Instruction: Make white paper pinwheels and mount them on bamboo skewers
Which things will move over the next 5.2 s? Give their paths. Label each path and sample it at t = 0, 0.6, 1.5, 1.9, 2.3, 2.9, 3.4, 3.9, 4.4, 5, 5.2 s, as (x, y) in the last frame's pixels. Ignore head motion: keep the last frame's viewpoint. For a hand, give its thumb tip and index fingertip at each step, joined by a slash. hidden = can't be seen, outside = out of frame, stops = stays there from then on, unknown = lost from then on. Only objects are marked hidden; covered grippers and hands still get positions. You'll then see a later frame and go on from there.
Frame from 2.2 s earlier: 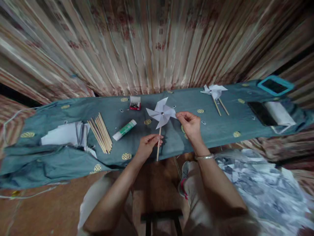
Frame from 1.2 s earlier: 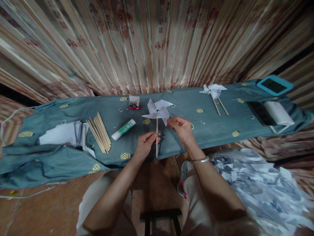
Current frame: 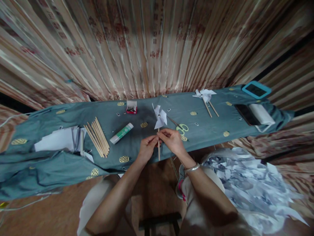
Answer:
white paper pinwheel on a bamboo skewer: (159, 119) (201, 93) (202, 95) (203, 97) stops
white paper square: hidden hidden hidden hidden hidden hidden (61, 141) (61, 141) (60, 142) (71, 137) (104, 139)
left hand: (162, 137)/(162, 139) (163, 141)/(163, 141) (163, 142)/(163, 141) (159, 147)/(159, 148) (145, 193)/(149, 193) unknown
right hand: (157, 133)/(157, 136) (202, 105)/(204, 105) (200, 102)/(205, 101) (168, 123)/(169, 125) (148, 140)/(146, 141) (148, 139)/(147, 140) stops

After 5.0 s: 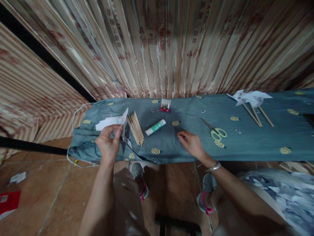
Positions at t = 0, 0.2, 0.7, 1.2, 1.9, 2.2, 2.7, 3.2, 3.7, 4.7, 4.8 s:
white paper square: (124, 121) (150, 126) (187, 139) (186, 136) (183, 137) (180, 136) (181, 138) (182, 141) (182, 136) stops
left hand: (121, 128)/(121, 129) (146, 131)/(144, 132) (176, 134)/(170, 136) (181, 137)/(172, 129) (179, 152)/(181, 145) (175, 143)/(177, 141) (175, 145)/(177, 144) (174, 147)/(177, 145) (174, 144)/(176, 144) (184, 159)/(185, 144) (184, 159)/(185, 144)
right hand: (180, 136)/(177, 136) (182, 136)/(179, 135) (197, 131)/(191, 133) (197, 138)/(191, 127) (189, 148)/(185, 148) (185, 140)/(184, 141) (179, 131)/(179, 127) (178, 130)/(177, 127) (185, 130)/(183, 129) (186, 136)/(186, 138) (185, 135)/(186, 138)

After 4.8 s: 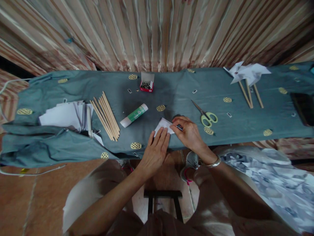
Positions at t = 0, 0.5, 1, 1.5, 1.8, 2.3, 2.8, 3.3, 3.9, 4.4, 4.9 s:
white paper square: (164, 128) (163, 126) (164, 126) (166, 126) (166, 127) (166, 129) (166, 134) (172, 131) (175, 128) (170, 133) (167, 134)
left hand: (168, 152)/(170, 135) (168, 151)/(169, 134) (164, 148)/(169, 135) (164, 147)/(169, 134) (161, 148)/(165, 135) (151, 148)/(154, 139) (153, 138)/(157, 130) (159, 133)/(165, 129) (170, 139)/(173, 138) (164, 143)/(167, 140) (160, 142)/(162, 140)
right hand: (171, 125)/(172, 128) (170, 124)/(172, 127) (170, 124)/(171, 127) (170, 130)/(172, 123) (175, 130)/(175, 123) (186, 129)/(180, 124) (175, 126)/(173, 123) (177, 128)/(172, 125) (186, 125)/(177, 123) (183, 141)/(174, 136) (179, 138)/(177, 139)

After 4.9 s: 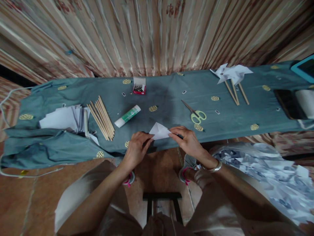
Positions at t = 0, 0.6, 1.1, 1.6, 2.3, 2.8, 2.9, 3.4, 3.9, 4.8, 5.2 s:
white paper square: (159, 132) (159, 129) (158, 129) (158, 128) (159, 129) (161, 131) (160, 131) (158, 132) (154, 122) (155, 115) (150, 108)
scissors with light green handles: (195, 113) (195, 113) (195, 113) (195, 113) (195, 113) (195, 113) (195, 113) (195, 113) (195, 113) (191, 112) (177, 112)
left hand: (152, 140)/(154, 138) (156, 145)/(163, 136) (158, 148)/(164, 136) (158, 148)/(164, 136) (159, 149)/(164, 135) (153, 151)/(158, 137) (148, 152)/(154, 138) (143, 152)/(146, 140) (139, 127)/(144, 123) (149, 115)/(146, 112) (145, 108)/(143, 109)
right hand: (169, 135)/(168, 137) (167, 130)/(168, 133) (167, 129)/(167, 132) (167, 128)/(167, 131) (166, 130)/(166, 130) (172, 132)/(172, 129) (176, 132)/(174, 129) (167, 133)/(165, 128) (168, 127)/(165, 128) (196, 117)/(194, 112) (179, 115)/(178, 111)

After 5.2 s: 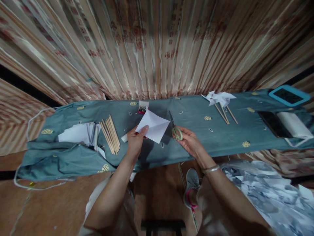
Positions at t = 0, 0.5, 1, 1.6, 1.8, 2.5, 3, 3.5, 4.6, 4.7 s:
white paper square: (153, 126) (158, 133) (144, 124) (144, 124) (145, 124) (144, 124) (145, 125) (146, 126) stops
scissors with light green handles: (175, 130) (177, 126) (161, 151) (158, 150) stops
left hand: (149, 126)/(147, 127) (155, 130)/(154, 131) (142, 123)/(143, 126) (142, 124)/(143, 127) (143, 124)/(144, 127) (142, 125)/(144, 128) (143, 126)/(144, 129) (145, 126)/(146, 131) stops
right hand: (177, 132)/(176, 128) (167, 129)/(170, 125) (156, 156)/(154, 153) (153, 159)/(153, 155) (153, 159)/(153, 155) (151, 159)/(153, 154) stops

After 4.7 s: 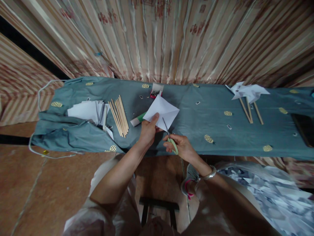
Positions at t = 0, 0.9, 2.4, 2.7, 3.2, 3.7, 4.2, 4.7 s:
white paper square: (161, 113) (158, 110) (168, 116) (158, 108) (161, 110) stops
scissors with light green handles: (169, 138) (170, 139) (187, 127) (172, 140) stops
left hand: (160, 112)/(159, 117) (157, 110)/(157, 114) (172, 122)/(167, 121) (162, 114)/(158, 114) (164, 116)/(161, 115) stops
right hand: (162, 145)/(164, 142) (163, 146)/(164, 144) (176, 129)/(177, 128) (166, 147)/(166, 147) stops

